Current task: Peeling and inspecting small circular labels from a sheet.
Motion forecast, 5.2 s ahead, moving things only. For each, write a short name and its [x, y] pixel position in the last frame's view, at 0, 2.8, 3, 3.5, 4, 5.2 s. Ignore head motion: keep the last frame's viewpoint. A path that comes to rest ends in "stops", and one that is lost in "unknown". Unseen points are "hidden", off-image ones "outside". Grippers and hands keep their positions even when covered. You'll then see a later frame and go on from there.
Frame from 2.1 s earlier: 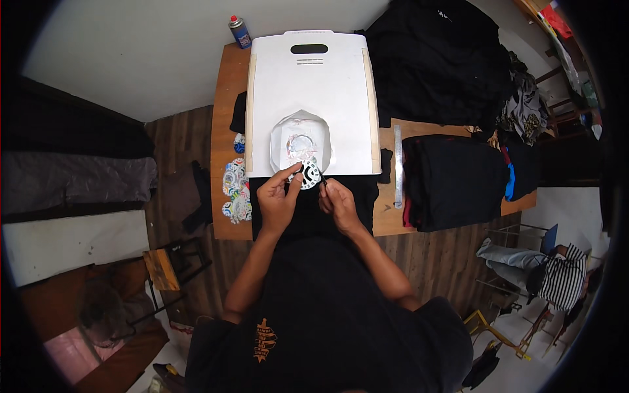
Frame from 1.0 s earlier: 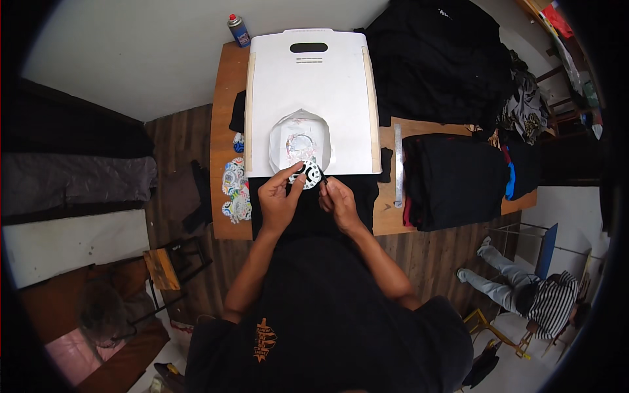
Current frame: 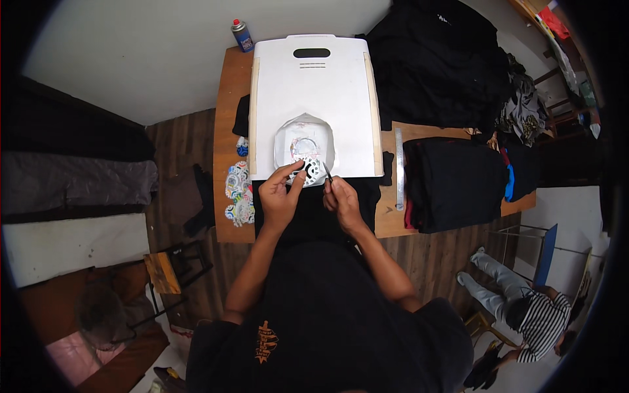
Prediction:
round black-and-white patterned label: [308, 172] hidden [322, 175] [322, 177] hidden hidden

